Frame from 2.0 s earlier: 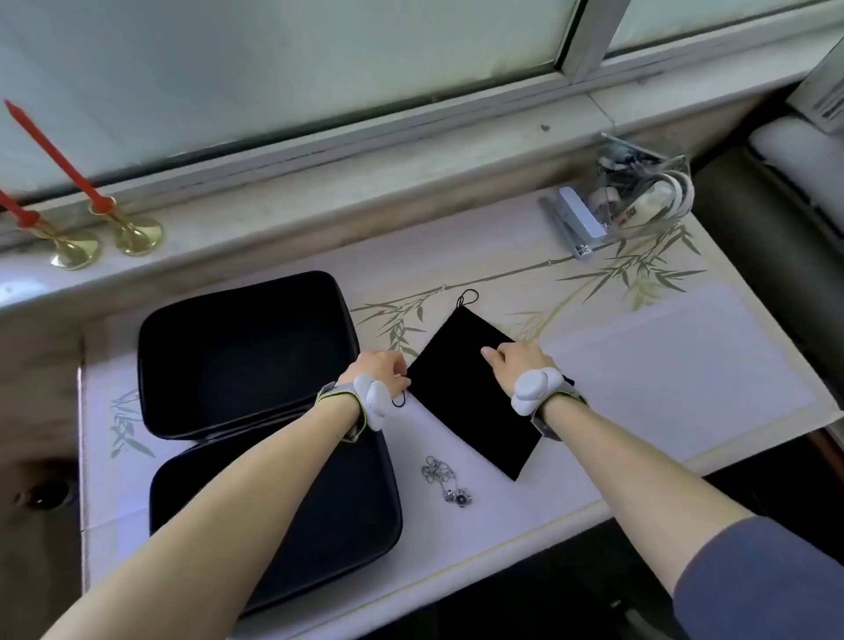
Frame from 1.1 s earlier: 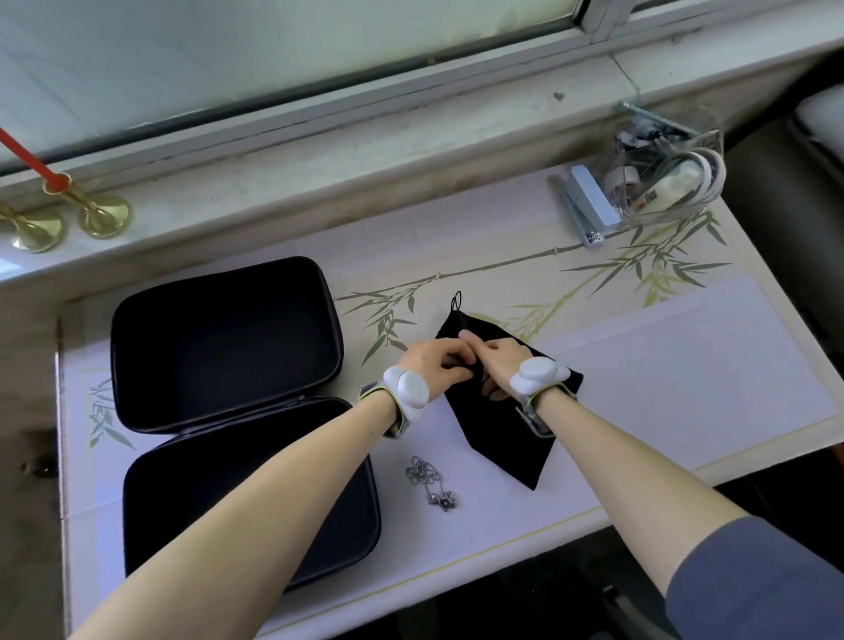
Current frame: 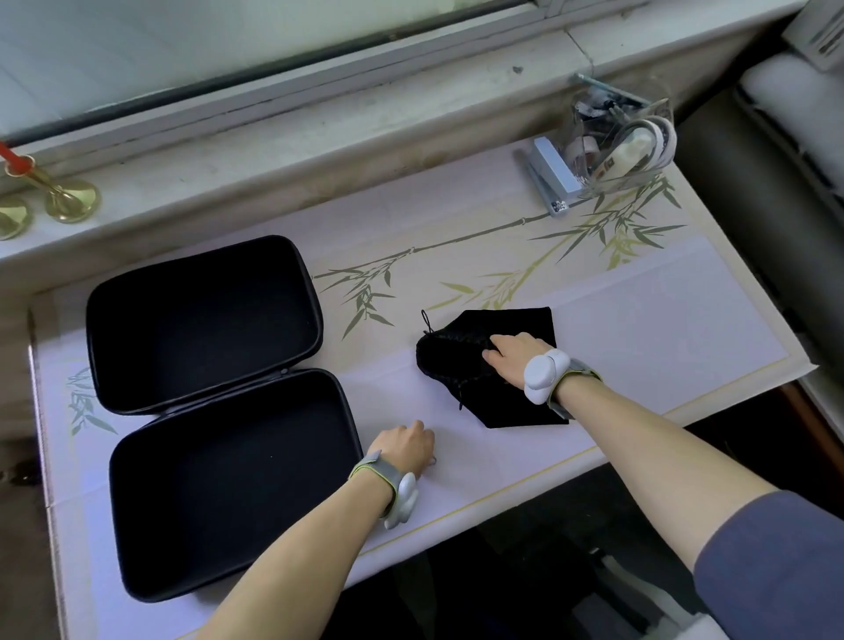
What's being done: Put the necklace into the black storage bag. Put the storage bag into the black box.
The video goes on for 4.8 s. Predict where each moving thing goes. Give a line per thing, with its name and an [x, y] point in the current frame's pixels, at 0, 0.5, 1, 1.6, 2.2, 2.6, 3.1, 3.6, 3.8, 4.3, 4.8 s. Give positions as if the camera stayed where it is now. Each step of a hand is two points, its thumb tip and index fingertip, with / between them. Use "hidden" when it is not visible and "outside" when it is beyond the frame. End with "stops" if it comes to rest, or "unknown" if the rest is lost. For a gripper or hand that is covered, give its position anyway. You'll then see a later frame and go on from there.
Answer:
silver necklace: [408, 409] [398, 367] [359, 327] hidden hidden hidden hidden hidden hidden hidden hidden
black drawstring storage bag: [488, 372] [461, 384] [376, 405] [367, 385] [341, 332] [327, 348] [306, 339] [290, 334] [279, 337] [271, 336] [248, 285]
left hand: [420, 448]/[416, 444] [396, 379]/[388, 380] [360, 343]/[359, 330] [308, 333]/[310, 333] [275, 280]/[275, 303] [211, 272]/[196, 295] [195, 299]/[144, 319] [111, 297]/[103, 309] [114, 297]/[82, 306] [69, 292]/[56, 294] [34, 258]/[40, 271]
right hand: [488, 350]/[509, 362] [478, 363]/[486, 367] [397, 327]/[394, 346] [372, 319]/[377, 316] [386, 272]/[404, 304] [360, 259]/[397, 296] [404, 268]/[402, 276] [436, 240]/[438, 247] [438, 212]/[418, 226] [431, 163]/[432, 178] [439, 160]/[434, 179]

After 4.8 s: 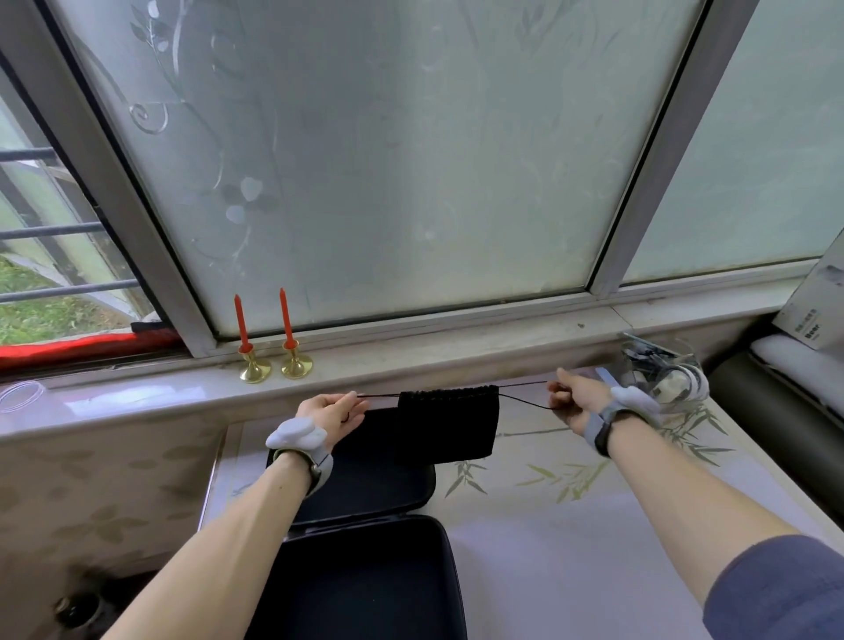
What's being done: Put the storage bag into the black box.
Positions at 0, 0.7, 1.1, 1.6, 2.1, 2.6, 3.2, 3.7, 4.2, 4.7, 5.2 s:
black drawstring storage bag: [448, 424] [444, 451] [444, 439] [447, 434] [457, 440] [458, 430] [463, 453] [477, 420] [447, 452] [437, 423] [390, 459]
left hand: [353, 392]/[359, 399] [341, 387]/[335, 394] [346, 380]/[343, 385] [351, 415]/[338, 416] [333, 408]/[343, 400] [350, 419]/[334, 413] [354, 415]/[332, 416] [355, 361]/[356, 370] [355, 345]/[352, 357] [419, 347]/[417, 340] [417, 339]/[415, 332]
right hand: [557, 372]/[557, 381] [535, 357]/[558, 377] [523, 371]/[565, 385] [544, 363]/[556, 397] [574, 355]/[580, 380] [579, 361]/[596, 373] [589, 355]/[598, 365] [550, 344]/[560, 343] [536, 349]/[519, 335] [462, 347]/[438, 342] [401, 369]/[395, 372]

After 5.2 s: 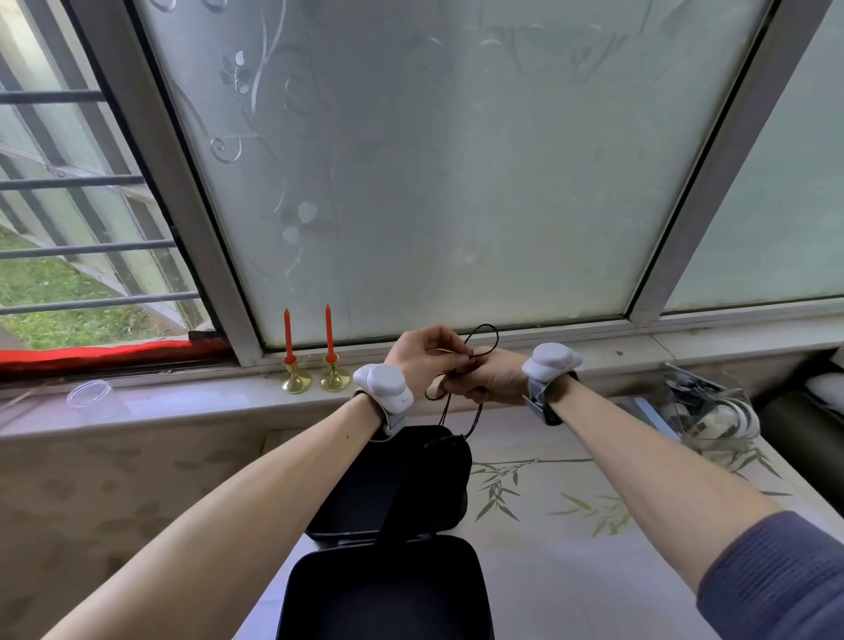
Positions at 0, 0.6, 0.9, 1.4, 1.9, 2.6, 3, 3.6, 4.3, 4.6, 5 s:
black drawstring storage bag: [433, 478] [475, 474] [476, 476] [481, 476] [480, 481] [476, 470] [462, 483] [474, 510] [420, 603] [378, 631] [372, 631]
left hand: [462, 362]/[462, 355] [451, 391]/[455, 388] [470, 418]/[473, 415] [476, 402]/[479, 410] [462, 394]/[472, 411] [401, 400]/[415, 416] [421, 421]/[415, 445] [451, 519]/[452, 511] [349, 581]/[367, 567] [318, 616]/[344, 595] [314, 606]/[329, 588]
right hand: [446, 390]/[440, 392] [473, 365]/[458, 387] [473, 377]/[461, 395] [486, 406]/[461, 398] [469, 408]/[458, 402] [507, 413]/[515, 417] [495, 433]/[509, 440] [496, 466]/[506, 483] [453, 581]/[438, 562] [444, 595]/[430, 588] [434, 627]/[428, 591]

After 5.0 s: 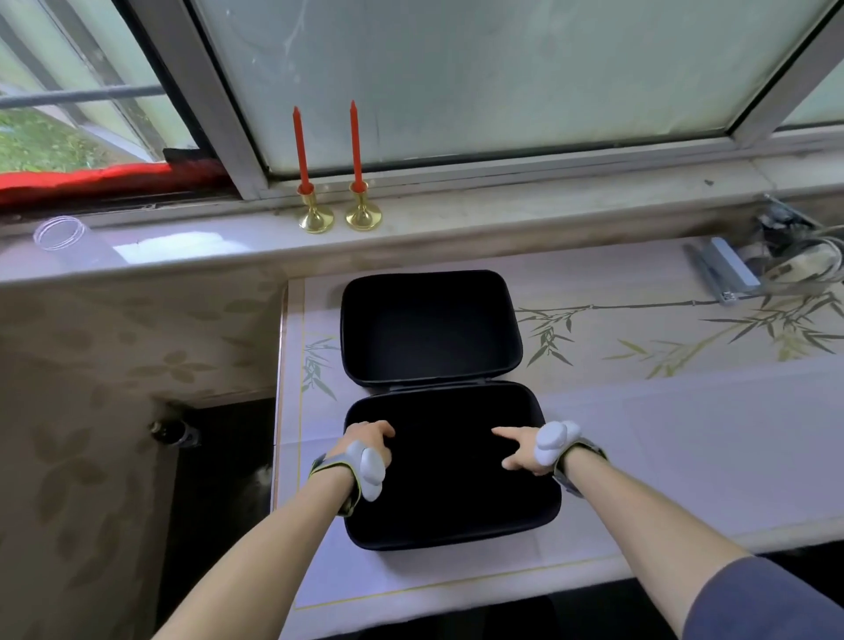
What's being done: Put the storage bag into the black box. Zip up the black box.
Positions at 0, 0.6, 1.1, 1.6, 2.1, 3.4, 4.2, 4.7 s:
black drawstring storage bag: [448, 468] [451, 441] [451, 441] [451, 441] hidden hidden hidden hidden
black zippered box: [442, 396] [442, 396] [442, 396] [445, 382] [449, 415] [459, 430] [460, 433] [454, 439]
left hand: [382, 446]/[390, 429] [373, 377]/[350, 380] [361, 378]/[347, 371] [328, 329]/[355, 339] [346, 354]/[348, 367] [431, 358]/[425, 370] [464, 362]/[456, 355] [446, 389]/[455, 362]
right hand: [506, 462]/[492, 430] [514, 357]/[530, 352] [514, 354]/[519, 331] [541, 322]/[527, 314] [537, 325]/[521, 335] [509, 352]/[484, 356] [507, 351]/[496, 358] [557, 379]/[545, 381]

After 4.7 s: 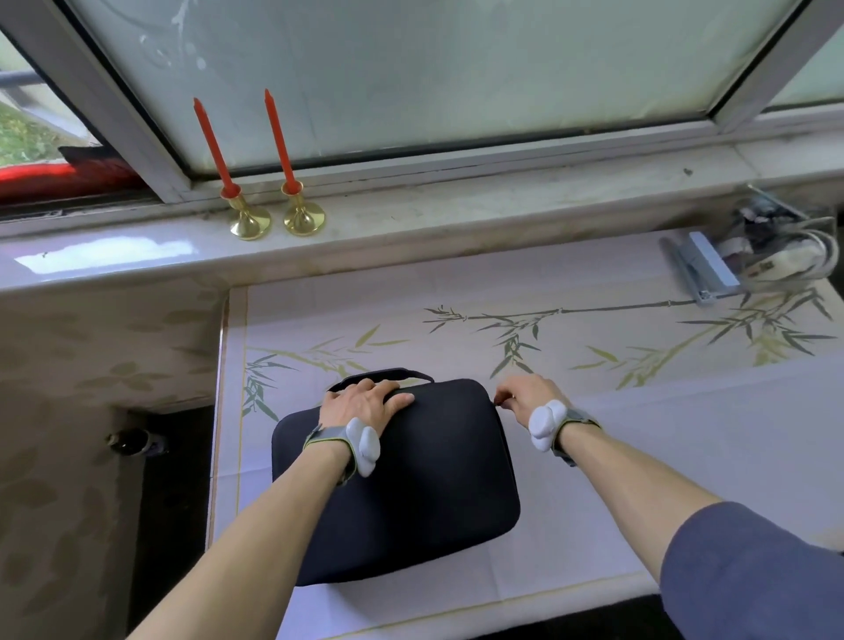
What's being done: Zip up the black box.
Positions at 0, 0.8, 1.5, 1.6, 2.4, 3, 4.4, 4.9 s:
black zippered box: [398, 478] [398, 488] [395, 503] [395, 503] [393, 504] [415, 494] [418, 489] [411, 487]
left hand: [392, 420]/[405, 386] [479, 573]/[478, 467] [414, 590]/[396, 506] [414, 588]/[395, 504] [359, 590]/[314, 512] [352, 593]/[295, 518] [408, 584]/[411, 593] [389, 599]/[395, 602]
right hand: [517, 403]/[505, 403] [544, 480]/[527, 476] [546, 548]/[529, 541] [543, 554]/[530, 547] [510, 579]/[505, 574] [428, 591]/[422, 575] [460, 558]/[412, 504] [455, 561]/[405, 500]

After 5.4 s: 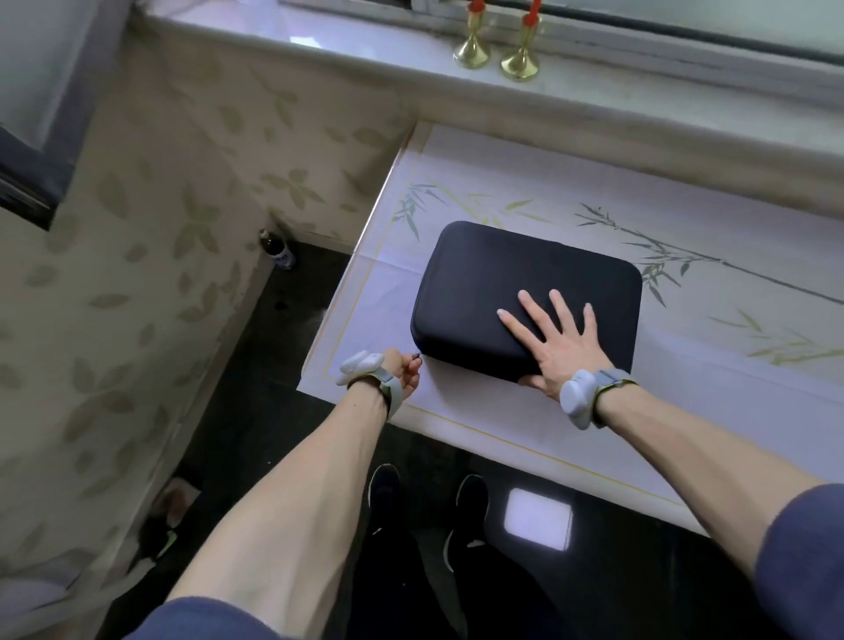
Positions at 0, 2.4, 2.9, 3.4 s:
black zippered box: [526, 305] [510, 297] [513, 294] [512, 307]
left hand: [402, 369]/[418, 362] [455, 205]/[448, 222] unknown
right hand: [512, 376]/[509, 305] [490, 240]/[501, 223] [484, 249]/[498, 222] [481, 251]/[497, 222]

